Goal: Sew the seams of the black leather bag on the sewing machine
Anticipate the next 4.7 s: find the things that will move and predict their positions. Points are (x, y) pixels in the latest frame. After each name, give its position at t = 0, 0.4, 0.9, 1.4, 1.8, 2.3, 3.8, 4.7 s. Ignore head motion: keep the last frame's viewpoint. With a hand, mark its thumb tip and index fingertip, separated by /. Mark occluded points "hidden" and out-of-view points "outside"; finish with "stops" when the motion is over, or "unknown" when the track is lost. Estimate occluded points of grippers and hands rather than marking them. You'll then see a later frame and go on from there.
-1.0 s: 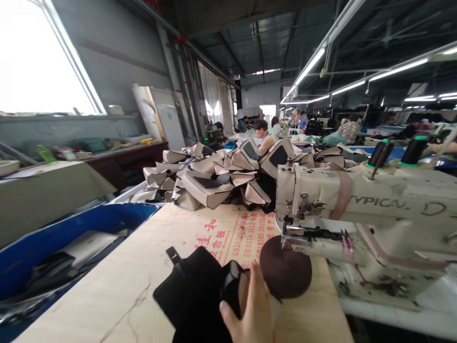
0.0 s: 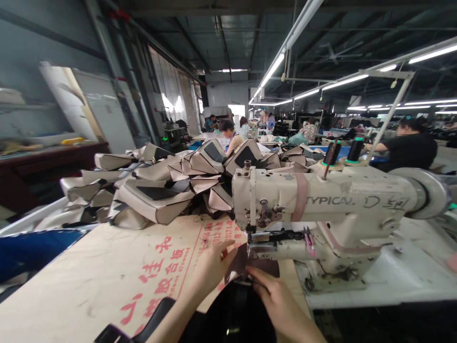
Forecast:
black and beige leather bag: (232, 316) (237, 299) (239, 322) (242, 327) (244, 316) (248, 311) (234, 314) (243, 307)
round dark brown leather piece: (252, 265) (257, 262) (246, 255) stops
left hand: (236, 248)/(236, 245) (239, 240)/(239, 248) (226, 300)/(235, 283) (250, 284)/(251, 271) (251, 277)/(251, 273) (246, 283)/(245, 276) (258, 265)/(249, 278) (248, 270)/(257, 269)
right hand: (257, 285)/(245, 271) (257, 289)/(245, 271) (264, 285)/(254, 270) (264, 278)/(252, 269) (259, 278)/(252, 265) (252, 284)/(256, 279) (259, 275)/(256, 278) (260, 269)/(259, 273)

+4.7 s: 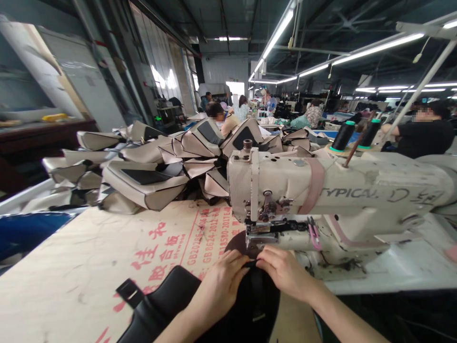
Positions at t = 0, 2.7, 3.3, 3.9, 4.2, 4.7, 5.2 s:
black and beige leather bag: (239, 310) (183, 273) (187, 268) (186, 270) (185, 269) (190, 266) (188, 269)
left hand: (245, 268)/(255, 265) (247, 254)/(241, 248) (239, 229)/(241, 246) (240, 231)/(241, 243) (240, 230)/(241, 242) stops
right hand: (259, 266)/(258, 269) (249, 238)/(240, 246) (249, 236)/(241, 243) (249, 238)/(242, 246) (250, 235)/(245, 251) (373, 243)/(377, 231) (386, 255)/(386, 238)

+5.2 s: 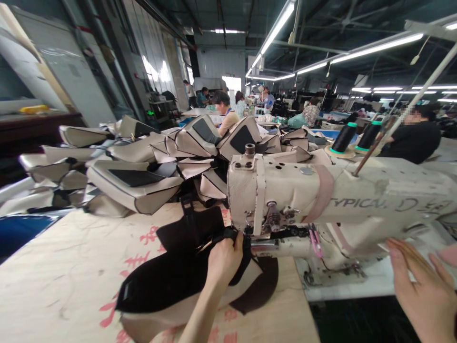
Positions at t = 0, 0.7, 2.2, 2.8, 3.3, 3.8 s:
black and beige leather bag: (182, 283) (180, 285) (179, 278) (184, 269) (189, 257) (189, 255)
right hand: (392, 267)/(392, 248) (385, 274)/(387, 256) (251, 241)/(242, 253) (250, 244)/(255, 263) (249, 241)/(250, 263) (386, 268)/(389, 258)

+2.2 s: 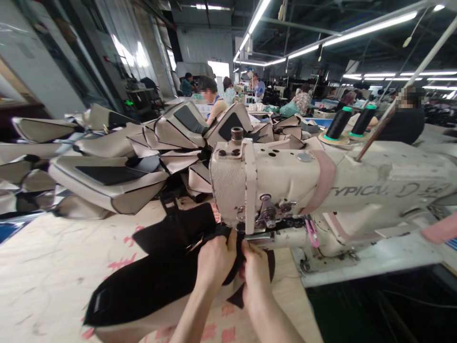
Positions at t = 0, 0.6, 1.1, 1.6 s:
black and beige leather bag: (164, 284) (169, 274) (175, 259) (176, 256)
left hand: (232, 234)/(232, 244) (231, 229)/(233, 236) (228, 229)/(232, 238) (227, 227)/(230, 234)
right hand: (244, 237)/(235, 249) (243, 240)/(249, 259) (241, 237)/(244, 259) (383, 255)/(385, 244)

